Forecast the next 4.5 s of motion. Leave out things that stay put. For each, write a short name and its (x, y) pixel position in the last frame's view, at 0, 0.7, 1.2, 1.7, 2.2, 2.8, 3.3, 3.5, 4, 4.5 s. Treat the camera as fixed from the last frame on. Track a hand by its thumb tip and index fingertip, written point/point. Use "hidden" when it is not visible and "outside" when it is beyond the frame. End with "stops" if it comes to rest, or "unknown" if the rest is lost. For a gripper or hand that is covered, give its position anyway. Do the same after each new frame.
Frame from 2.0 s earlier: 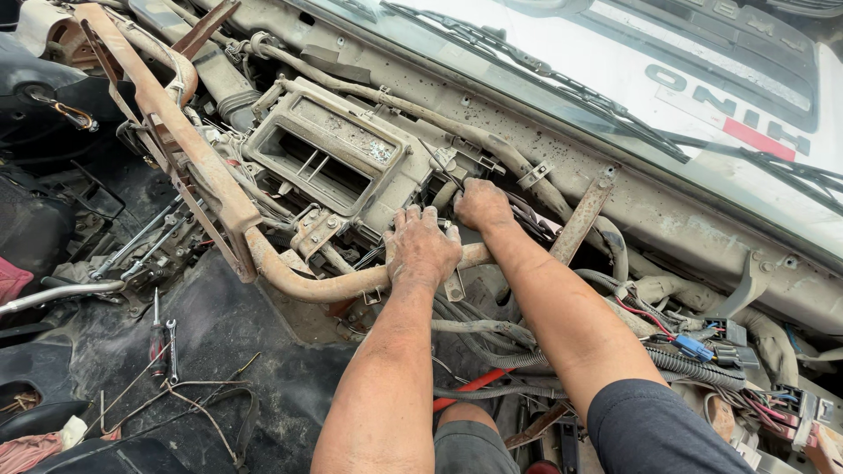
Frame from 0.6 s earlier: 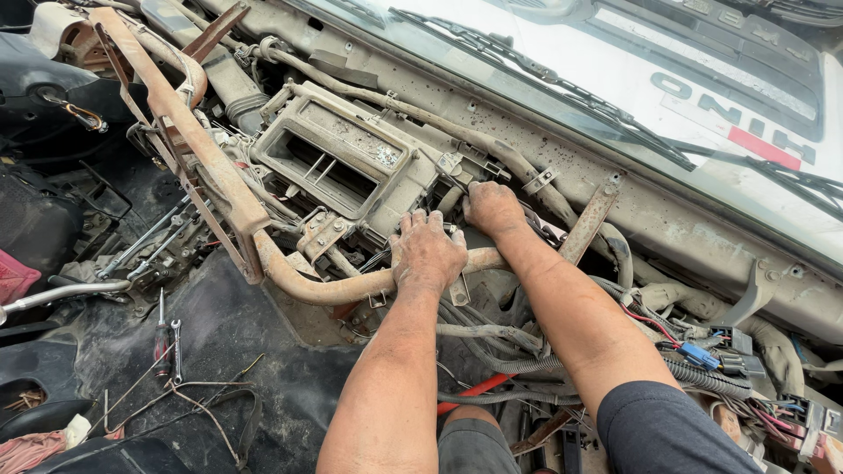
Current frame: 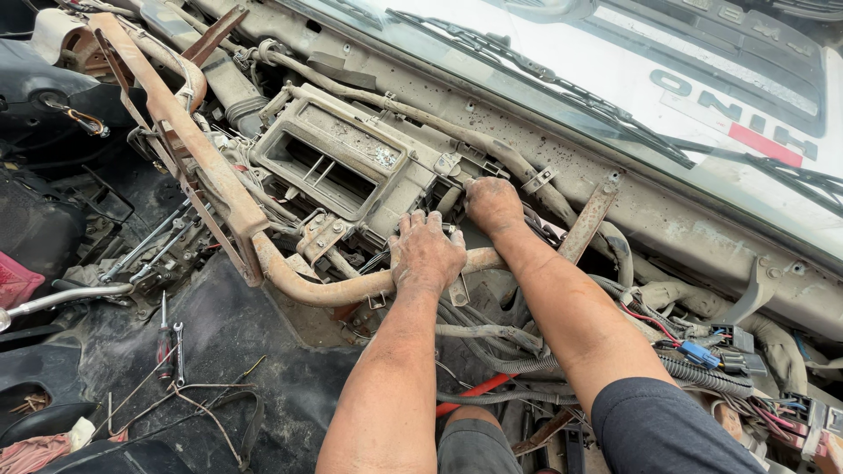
long thin screwdriver: (460, 183) (459, 183) (460, 179) (461, 179) (470, 183) (473, 184) (448, 207) (437, 212) (524, 155) (509, 162)
left hand: (458, 236)/(436, 219) (458, 238)/(436, 220) (458, 237)/(436, 219) (458, 237)/(437, 220) (456, 236)/(435, 218) (456, 236)/(434, 219) (456, 232)/(436, 195) (457, 227)/(438, 200) (449, 218)/(436, 215) (445, 219)/(432, 216)
right hand: (467, 197)/(471, 192) (466, 201)/(474, 196) (465, 201)/(477, 195) (466, 200)/(478, 191) (479, 210)/(482, 198) (473, 205)/(481, 197) (472, 217)/(466, 207) (469, 214)/(448, 203) (508, 155)/(487, 180) (479, 202)/(485, 184)

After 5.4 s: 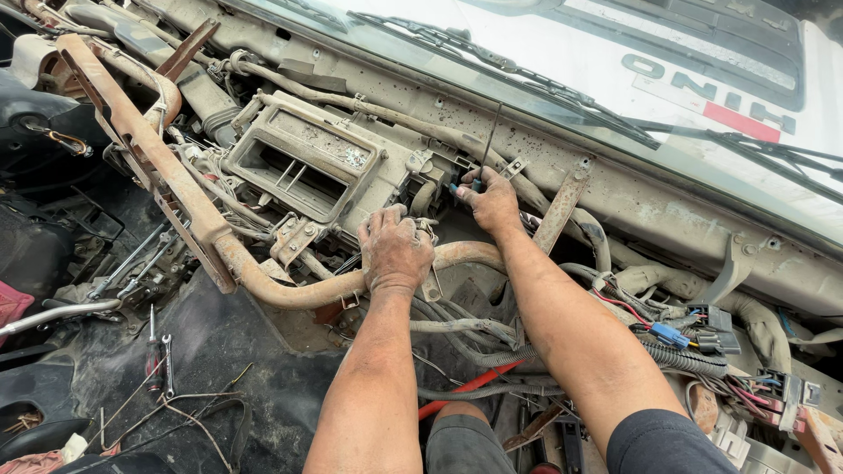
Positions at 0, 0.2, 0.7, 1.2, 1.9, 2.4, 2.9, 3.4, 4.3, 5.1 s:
long thin screwdriver: (486, 154) (494, 155) (489, 170) (453, 224) (496, 164) (492, 164) (448, 227) (489, 167) (439, 219) (488, 160)
left hand: (420, 233)/(413, 230) (421, 224)/(413, 226) (424, 216)/(412, 223) (422, 219)/(413, 225) (424, 235)/(414, 234) (417, 227)/(410, 227) (412, 229)/(409, 218) (410, 227)/(403, 209) stops
right hand: (458, 191)/(466, 182) (462, 184)/(469, 177) (463, 204)/(464, 193) (459, 224)/(454, 180) (464, 198)/(471, 194) (459, 198)/(467, 196) (467, 223)/(452, 213) (457, 208)/(460, 196) (463, 215)/(451, 183) (453, 199)/(460, 196)

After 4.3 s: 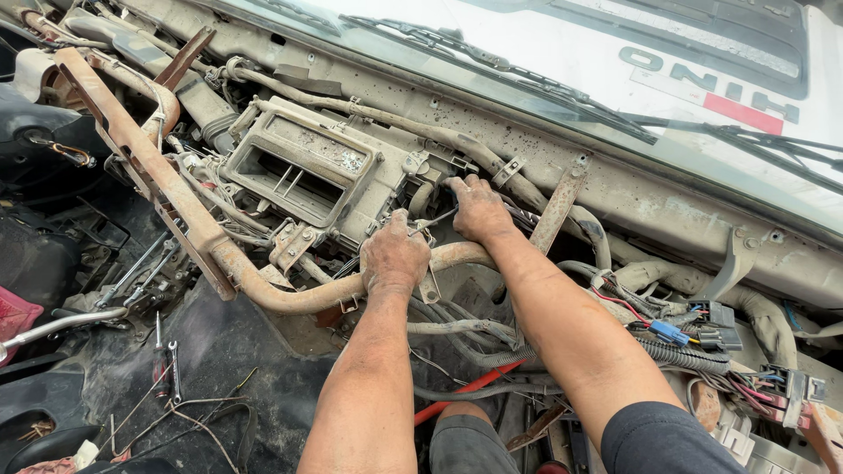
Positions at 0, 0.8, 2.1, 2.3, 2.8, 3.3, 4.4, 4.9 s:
long thin screwdriver: (440, 219) (488, 157) (481, 159) (484, 156) (432, 215) (483, 153) stops
right hand: (464, 214)/(451, 182) (454, 197)/(461, 195) (456, 200)/(463, 190) (455, 198)/(462, 190) (455, 211)/(448, 199) (455, 179)/(453, 184) (442, 181)/(445, 183) (443, 179)/(444, 184)

